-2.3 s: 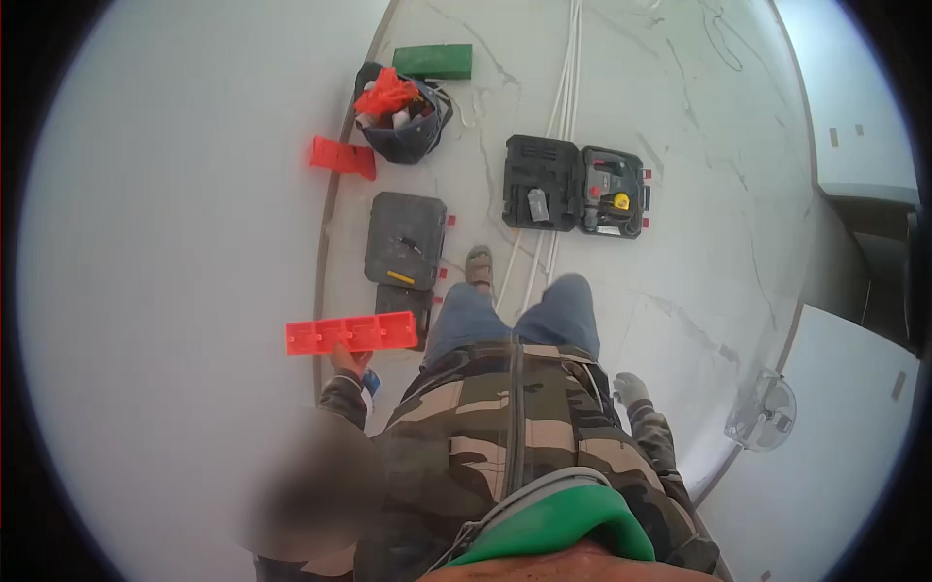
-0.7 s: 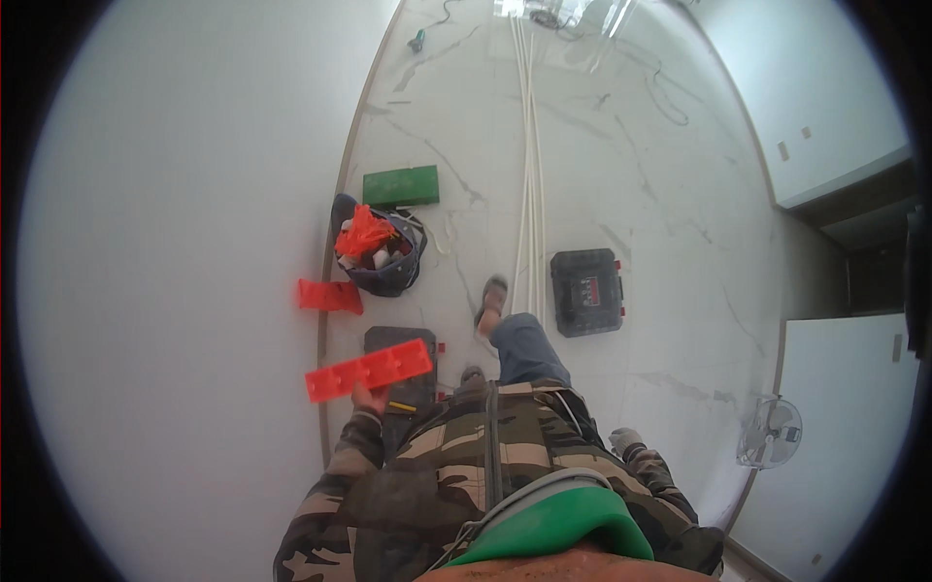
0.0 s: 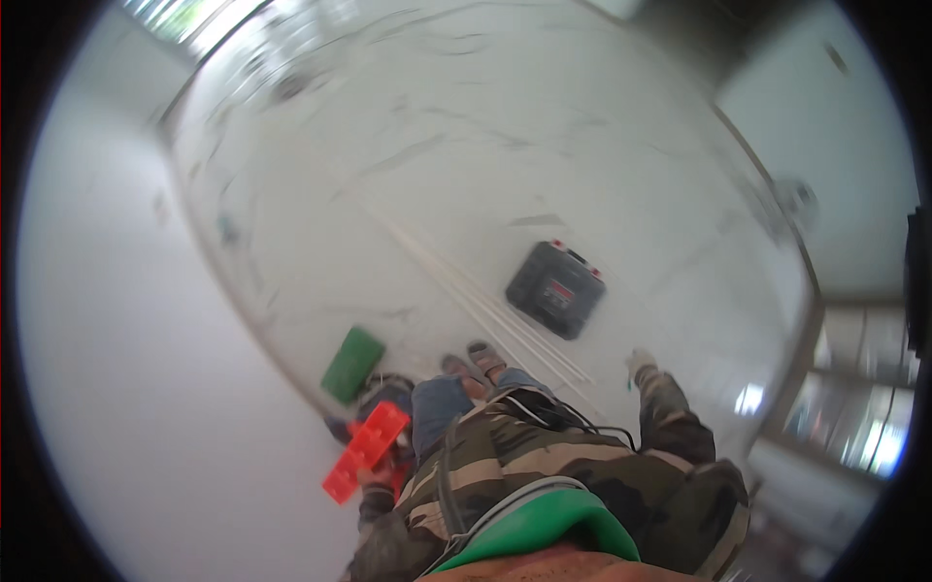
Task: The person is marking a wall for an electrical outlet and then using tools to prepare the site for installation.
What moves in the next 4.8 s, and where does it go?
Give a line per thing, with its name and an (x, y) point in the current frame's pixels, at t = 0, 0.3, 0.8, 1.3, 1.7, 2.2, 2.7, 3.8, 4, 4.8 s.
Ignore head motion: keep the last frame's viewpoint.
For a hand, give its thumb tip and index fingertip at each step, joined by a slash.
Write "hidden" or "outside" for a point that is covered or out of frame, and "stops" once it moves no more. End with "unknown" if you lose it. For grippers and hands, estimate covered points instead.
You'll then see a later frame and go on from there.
long red four-gang electrical box: (366, 453) (313, 371) (275, 216) (249, 327) (245, 300) (225, 257) (258, 247) (275, 262) (284, 257) (212, 196)
blue and white marking pen: hidden hidden hidden (262, 294) (262, 294) (262, 294) (262, 294) (268, 300) (273, 291) (208, 166)
left hand: (359, 453)/(365, 441) (304, 361)/(313, 355) (270, 212)/(281, 207) (247, 331)/(248, 326) (243, 306)/(245, 304) (223, 259)/(229, 257) (258, 248)/(262, 245) (275, 264)/(279, 277) (285, 260)/(289, 271) (209, 198)/(215, 196)
right hand: (625, 357)/(631, 354) (683, 462)/(693, 464) (556, 441)/(558, 445) (504, 141)/(504, 144) (319, 129)/(325, 129) (264, 106)/(270, 107) (247, 141)/(247, 145) (280, 295)/(281, 290) (281, 283)/(283, 280) (238, 103)/(238, 107)

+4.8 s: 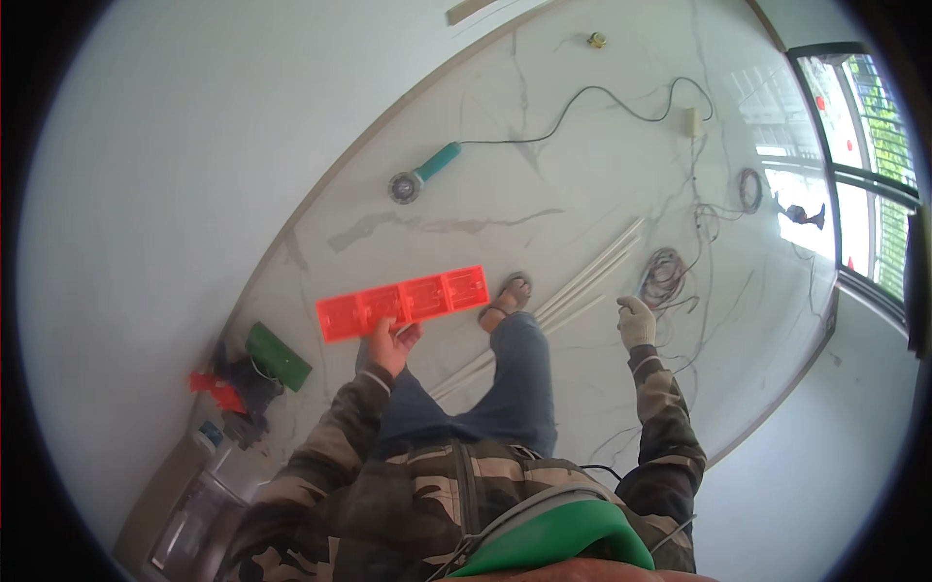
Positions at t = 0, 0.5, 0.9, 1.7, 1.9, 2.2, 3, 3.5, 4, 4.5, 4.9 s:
long red four-gang electrical box: (402, 303) (508, 152) (541, 81) (479, 54) (482, 56) (470, 57) (477, 52) stops
blue and white marking pen: (509, 221) (725, 183) (667, 108) (565, 21) (584, 3) (582, 18) (555, 38) hidden hidden hidden hidden
left hand: (390, 315)/(402, 310) (492, 160)/(506, 161) (532, 89)/(543, 96) (466, 62)/(465, 64) (468, 63)/(465, 67) (452, 62)/(450, 66) (458, 57)/(460, 61) (453, 57)/(458, 62) (459, 51)/(463, 55) (463, 41)/(463, 47) (458, 50)/(460, 57)
right hand: (624, 309)/(619, 298) (709, 219)/(699, 215) (611, 62)/(599, 70) (537, 25)/(536, 32) (565, 15)/(563, 20) (582, 37)/(576, 38) (557, 45)/(563, 48) (535, 27)/(530, 30) (523, 23)/(518, 27) (524, 18)/(522, 23) (524, 26)/(517, 26)

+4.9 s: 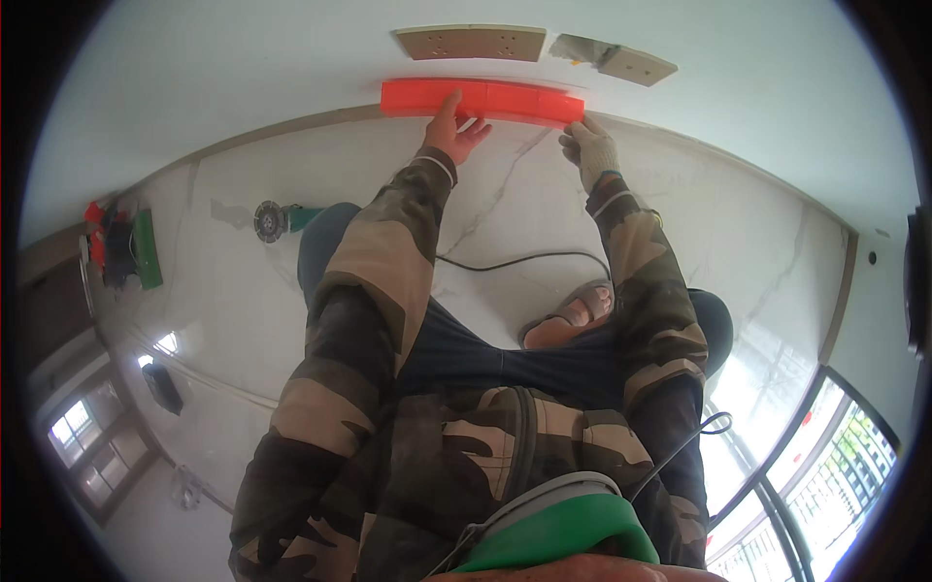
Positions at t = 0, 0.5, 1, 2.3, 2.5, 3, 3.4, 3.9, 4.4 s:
right hand: (576, 123)/(570, 115) (573, 122)/(576, 108) (570, 124)/(576, 107) (564, 124)/(573, 107) (557, 127)/(572, 107) (562, 128)/(571, 107) (563, 128)/(572, 107) (562, 128)/(571, 108) (574, 128)/(584, 109)

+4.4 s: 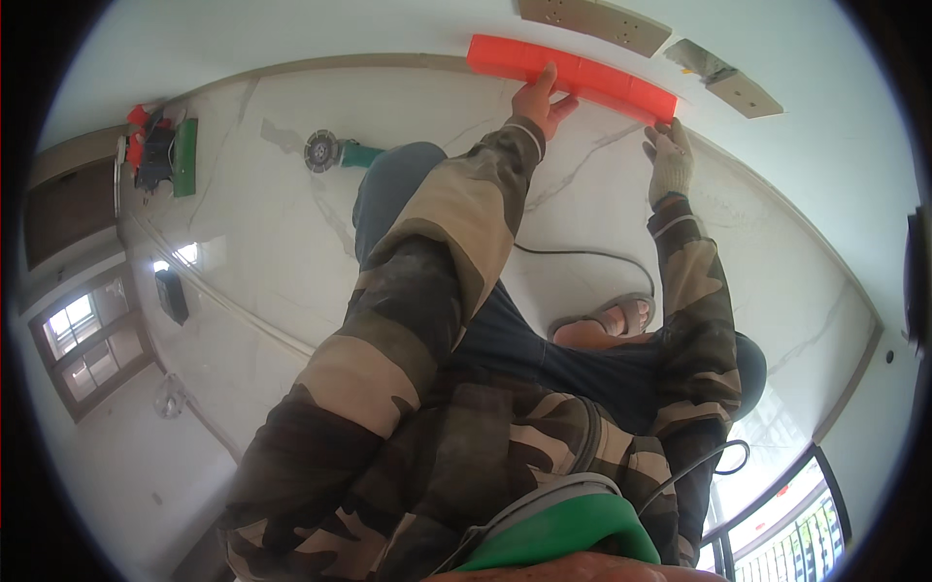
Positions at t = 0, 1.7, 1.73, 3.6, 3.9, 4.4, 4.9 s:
blue and white marking pen: hidden (664, 147) (664, 144) (461, 66) (462, 65) (468, 60) (474, 56)
left hand: (549, 66)/(554, 71) (532, 61)/(539, 64) (532, 60)/(539, 64) (566, 79)/(561, 80) (557, 77)/(556, 82) (583, 84)/(568, 98) (570, 84)/(559, 87)
right hand: (661, 136)/(673, 120) (679, 155)/(673, 149) (678, 154)/(672, 148) (486, 96)/(475, 80) stops

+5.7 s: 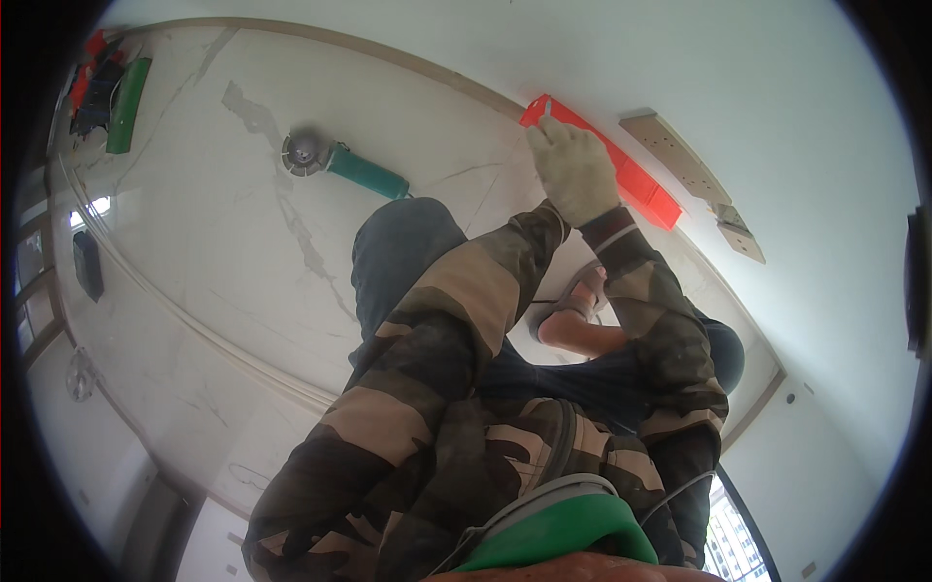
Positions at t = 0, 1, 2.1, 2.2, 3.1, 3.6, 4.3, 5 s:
blue and white marking pen: (548, 109) (543, 164) hidden hidden hidden hidden (608, 203) (646, 244)
right hand: (549, 152)/(544, 136) (558, 208)/(551, 197) (566, 186)/(559, 172) (572, 185)/(564, 170) (580, 183)/(569, 169) (585, 188)/(574, 171) (612, 221)/(608, 208) (642, 263)/(642, 253)

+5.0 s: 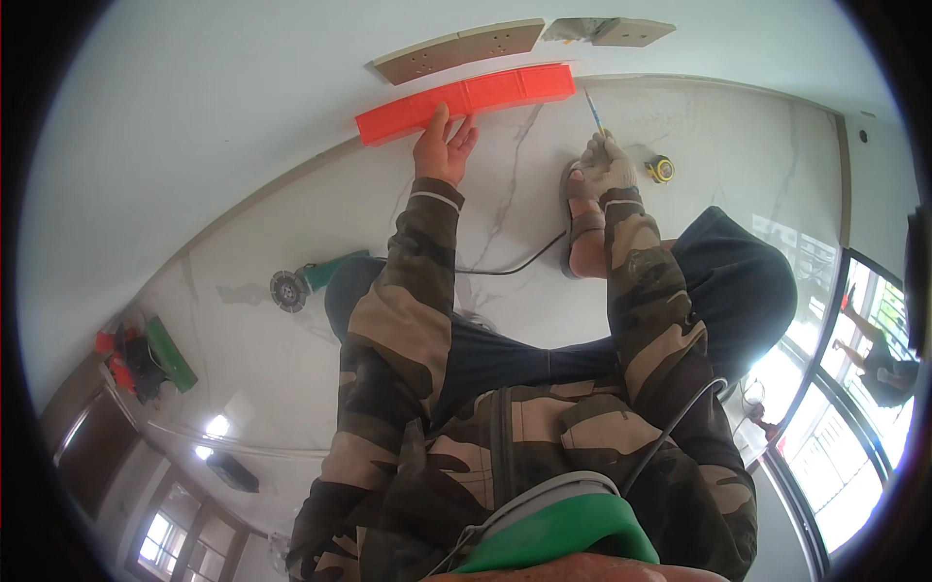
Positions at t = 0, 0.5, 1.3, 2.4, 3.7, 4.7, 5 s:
long red four-gang electrical box: (466, 97) (386, 168) (320, 403) (337, 413) stops
blue and white marking pen: (596, 116) (578, 126) (480, 181) (329, 355) hidden hidden hidden
yellow tape measure: (661, 170) (661, 170) (661, 170) (661, 170) (661, 170) (659, 168) (682, 236)
left hand: (443, 107)/(446, 107) (376, 179)/(373, 161) (307, 415)/(307, 397) (345, 348)/(354, 345) outside (351, 313)/(354, 304) (347, 256)/(355, 265)
right hand: (608, 136)/(601, 127) (594, 147)/(591, 142) (514, 176)/(508, 173) (429, 249)/(429, 242) (711, 203)/(711, 182) (654, 174)/(653, 151) (682, 237)/(684, 225)

